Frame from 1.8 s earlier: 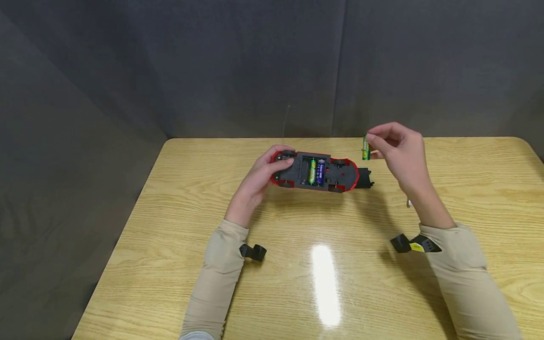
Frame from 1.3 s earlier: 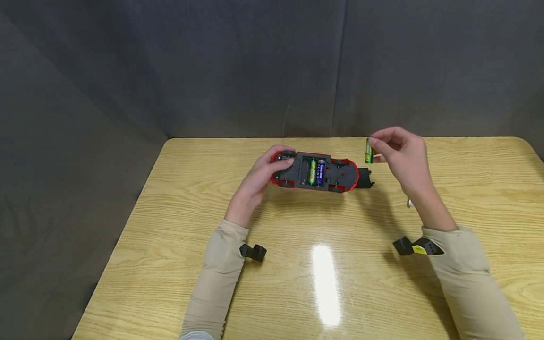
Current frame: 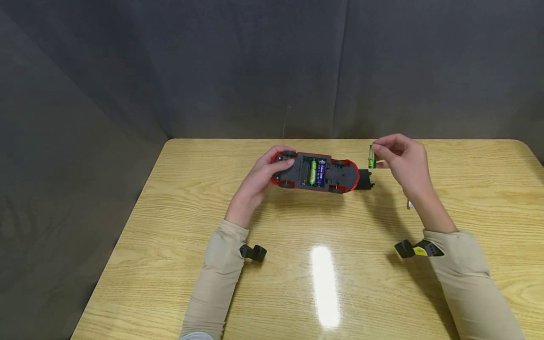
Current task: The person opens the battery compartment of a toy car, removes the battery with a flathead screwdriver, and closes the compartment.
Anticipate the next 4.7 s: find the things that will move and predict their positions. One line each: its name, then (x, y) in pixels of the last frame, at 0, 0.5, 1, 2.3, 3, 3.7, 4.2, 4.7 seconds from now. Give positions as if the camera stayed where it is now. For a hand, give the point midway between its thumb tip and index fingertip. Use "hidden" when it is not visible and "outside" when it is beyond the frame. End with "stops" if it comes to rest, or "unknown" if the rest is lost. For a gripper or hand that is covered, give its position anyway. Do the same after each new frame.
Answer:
green AA battery: (372, 157) (372, 159) (372, 163) (362, 188) (362, 185) (362, 190) stops
right hand: (368, 147) (368, 150) (366, 153) (357, 175) (359, 172) (357, 177) stops

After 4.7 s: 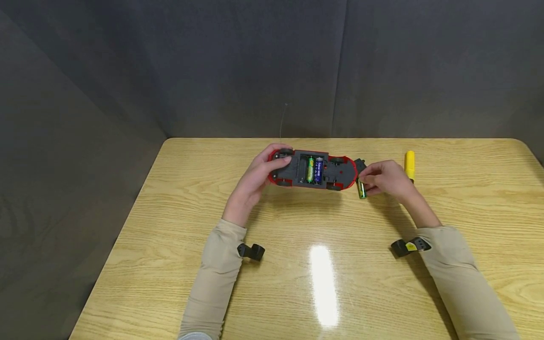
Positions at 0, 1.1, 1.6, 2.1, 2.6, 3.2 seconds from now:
right hand: (355, 179) (355, 181) (364, 167) (368, 152) (367, 143) (361, 138)

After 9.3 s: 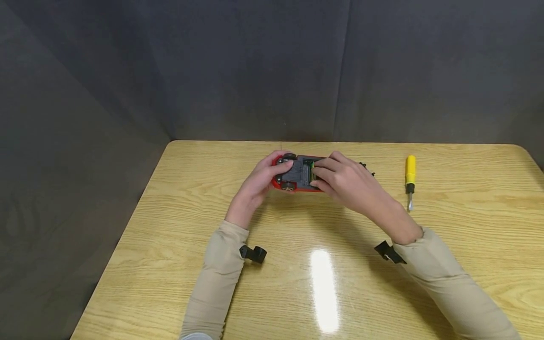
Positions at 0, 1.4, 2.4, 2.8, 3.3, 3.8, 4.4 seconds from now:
green AA battery: (313, 171) (309, 172) (311, 169) (315, 165) (325, 158) (334, 156) (343, 156)
right hand: (311, 178) (307, 175) (306, 171) (311, 167) (319, 160) (329, 151) (336, 148)

